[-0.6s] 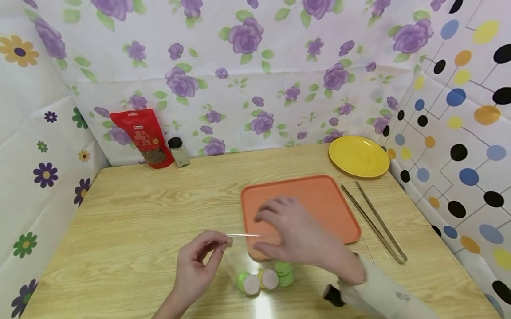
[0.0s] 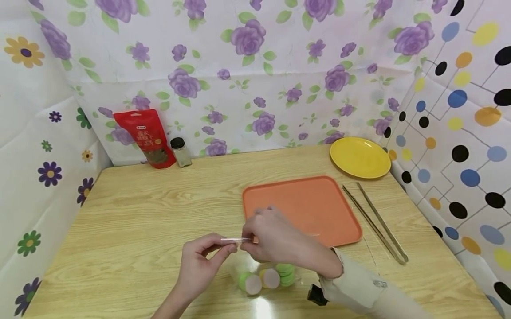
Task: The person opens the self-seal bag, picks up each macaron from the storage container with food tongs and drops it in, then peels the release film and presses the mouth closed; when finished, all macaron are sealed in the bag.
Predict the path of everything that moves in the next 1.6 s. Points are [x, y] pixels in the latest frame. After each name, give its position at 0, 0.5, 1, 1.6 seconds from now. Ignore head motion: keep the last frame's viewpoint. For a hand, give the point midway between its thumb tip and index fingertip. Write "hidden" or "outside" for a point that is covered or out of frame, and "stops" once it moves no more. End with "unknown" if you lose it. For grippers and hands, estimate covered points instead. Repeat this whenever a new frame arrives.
right hand: [242, 244] [281, 241] [297, 238] [304, 237]

